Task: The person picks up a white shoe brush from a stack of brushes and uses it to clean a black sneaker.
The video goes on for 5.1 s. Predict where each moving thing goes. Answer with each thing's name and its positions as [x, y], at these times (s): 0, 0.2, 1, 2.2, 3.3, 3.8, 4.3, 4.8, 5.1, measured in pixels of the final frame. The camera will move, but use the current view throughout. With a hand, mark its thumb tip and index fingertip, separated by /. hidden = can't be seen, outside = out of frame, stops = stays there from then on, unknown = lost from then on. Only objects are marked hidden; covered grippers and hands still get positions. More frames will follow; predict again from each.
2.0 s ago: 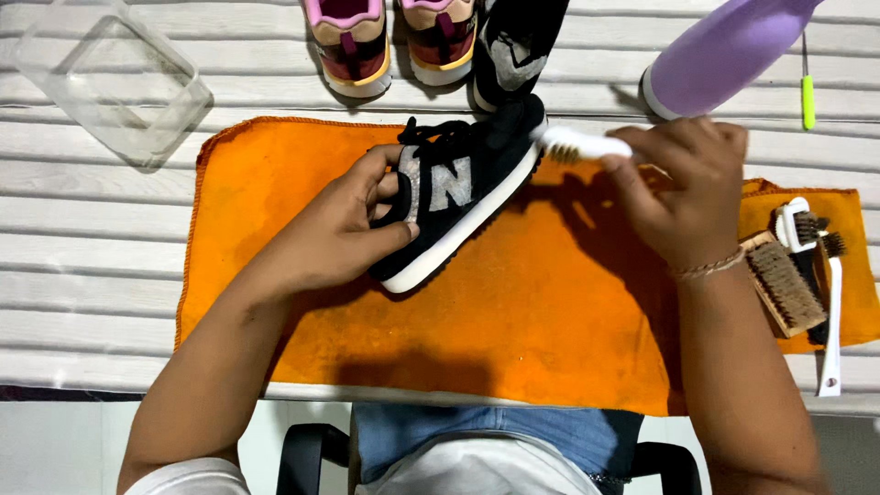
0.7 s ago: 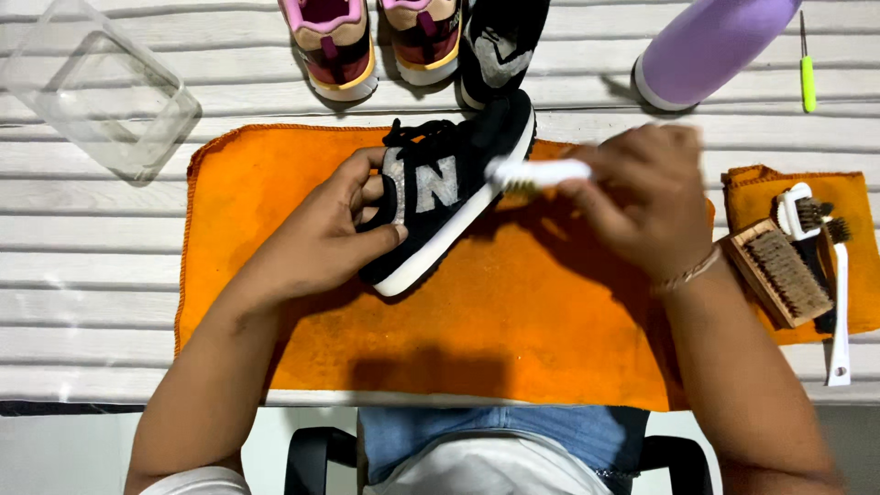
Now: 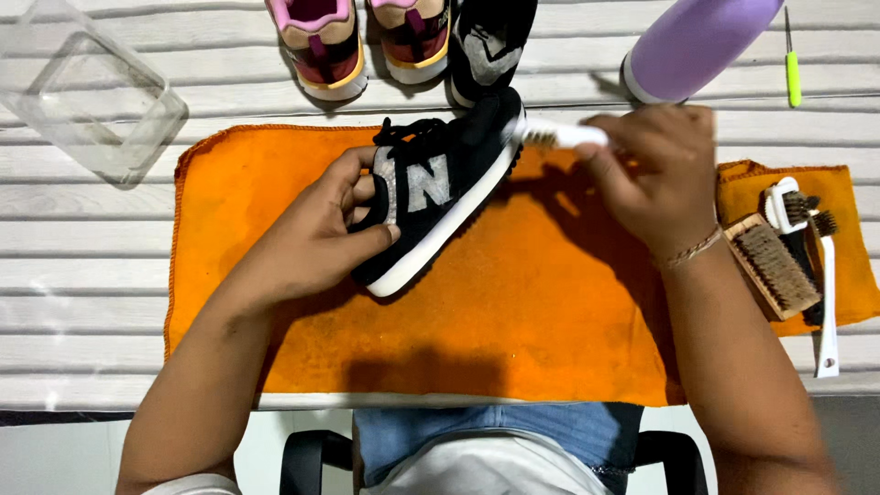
white double-headed shoe brush: [594, 136] [570, 170] [604, 124] [628, 108] [599, 131] [595, 129] [594, 128] [575, 137] [576, 173]
right hand: [579, 142]/[583, 130] [555, 177]/[557, 161] [581, 128]/[608, 114] [630, 112]/[624, 87] [587, 132]/[588, 105] [581, 134]/[581, 98] [578, 128]/[581, 110] [567, 146]/[557, 101] [561, 172]/[554, 139]

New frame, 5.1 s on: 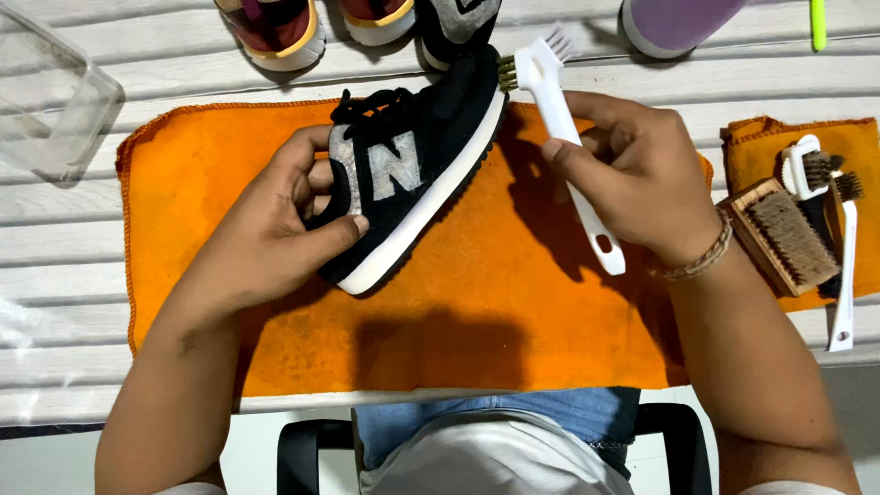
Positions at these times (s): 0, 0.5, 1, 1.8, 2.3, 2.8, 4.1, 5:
white double-headed shoe brush: [567, 144] [569, 129] [558, 140] [559, 151] [561, 136] [586, 129] [583, 96] [580, 86]
right hand: [548, 145]/[540, 105] [548, 116]/[540, 87] [538, 132]/[527, 100] [542, 147]/[531, 113] [545, 121]/[526, 106] [570, 136]/[560, 89] [569, 95]/[567, 49] [564, 84]/[560, 44]

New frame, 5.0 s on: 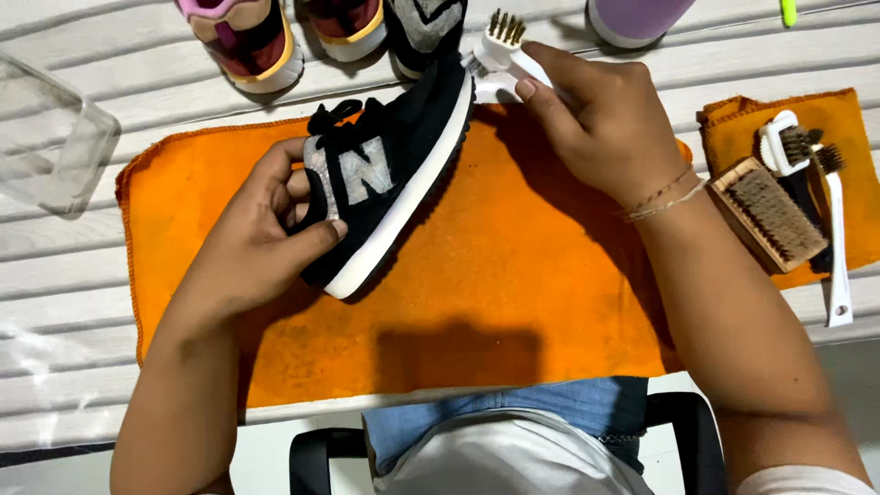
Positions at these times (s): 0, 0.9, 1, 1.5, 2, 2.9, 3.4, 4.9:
black sneaker with grey N logo: [381, 175] [382, 174] [383, 176] [376, 178] [375, 178] [374, 184] [374, 183] [360, 185]
white double-headed shoe brush: [543, 83] [542, 77] [546, 90] [544, 104] [551, 122] [424, 278] [400, 320] [482, 228]
right hand: [526, 83]/[520, 44] [529, 82]/[520, 50] [527, 94]/[535, 115] [527, 112]/[524, 77] [533, 132]/[530, 103] [407, 296]/[404, 251] [403, 327]/[375, 293] [471, 236]/[484, 236]

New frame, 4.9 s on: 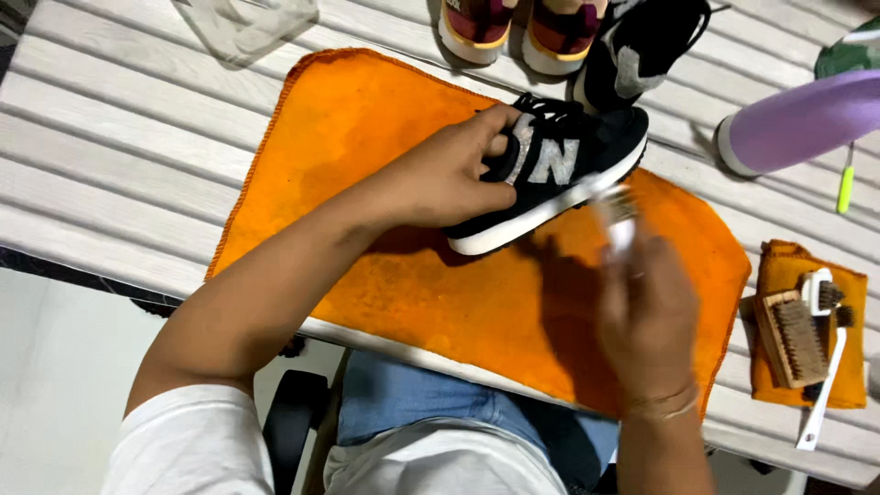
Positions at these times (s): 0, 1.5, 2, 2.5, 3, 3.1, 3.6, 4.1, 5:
black sneaker with grey N logo: [551, 168] [553, 169] [568, 179] [562, 169] stops
white double-headed shoe brush: [623, 247] [598, 250] [706, 199] [677, 193] [710, 174] [706, 180] [709, 145] [707, 172] [699, 161]
left hand: [517, 196]/[537, 137] [525, 199]/[536, 134] [537, 203]/[546, 135] [527, 196]/[538, 133] stops
right hand: [610, 250]/[619, 254] [579, 252]/[582, 231] [691, 199]/[706, 178] [653, 196]/[662, 170] [696, 168]/[698, 152] [686, 174]/[690, 153] [696, 142]/[694, 131] [692, 165]/[682, 166] [686, 149]/[684, 151]

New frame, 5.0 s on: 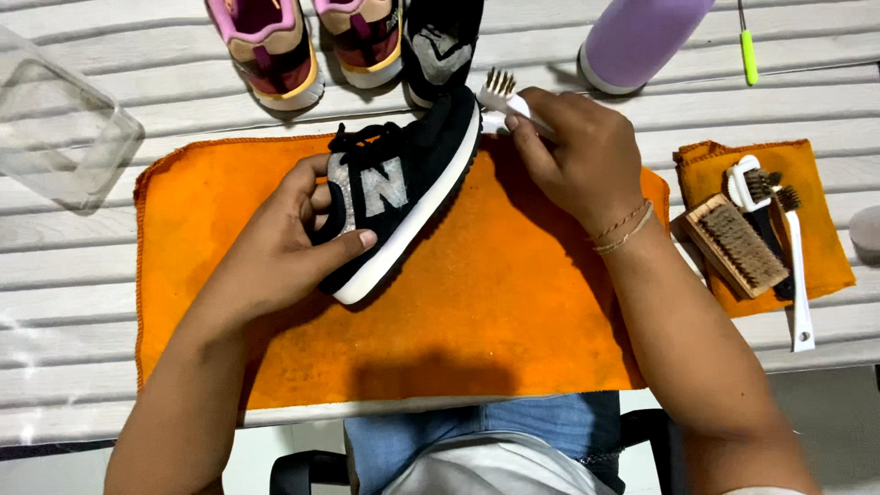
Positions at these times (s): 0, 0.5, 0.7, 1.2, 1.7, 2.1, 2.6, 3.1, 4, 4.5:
white double-headed shoe brush: [536, 122] [546, 125] [497, 214] [567, 149] [552, 164] [542, 174] [523, 197] [498, 206] [504, 196] [487, 177]
left hand: [370, 236]/[358, 165] [369, 235]/[357, 164] [371, 237]/[360, 167] [362, 238]/[362, 165] [364, 214]/[375, 168] [360, 207]/[373, 167] [358, 205]/[372, 171] [357, 201]/[371, 165] [351, 193]/[366, 162] [354, 191]/[368, 164]
right hand: [516, 117]/[520, 117] [523, 125]/[526, 110] [480, 228]/[477, 204] [544, 147]/[543, 112] [536, 167]/[522, 147] [534, 172]/[516, 151] [508, 204]/[496, 181] [485, 209]/[475, 185] [485, 199]/[482, 181] [474, 181]/[468, 147]

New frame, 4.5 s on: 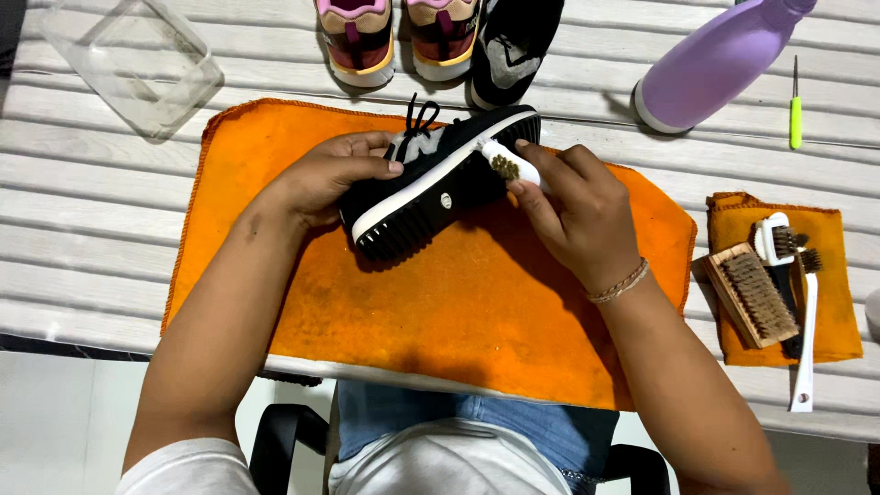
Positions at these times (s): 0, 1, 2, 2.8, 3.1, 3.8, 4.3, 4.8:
black sneaker with grey N logo: [436, 180] [441, 180] [451, 216] [463, 220] [462, 213] [451, 209] [475, 224] [363, 229]
white double-headed shoe brush: [529, 176] [546, 179] [522, 278] [513, 297] [575, 222] [610, 147] [602, 167] [602, 167]
left hand: [404, 166]/[419, 146] [404, 172]/[421, 149] [422, 228]/[435, 192] [426, 246]/[428, 178] [426, 242]/[426, 173] [423, 239]/[416, 173] [431, 329]/[419, 305] [455, 238]/[422, 214]
right hand: [517, 178]/[518, 146] [540, 185]/[530, 154] [511, 288]/[524, 266] [501, 301]/[512, 299] [562, 226]/[568, 209] [592, 149]/[605, 125] [588, 170]/[596, 163] [589, 171]/[598, 161]

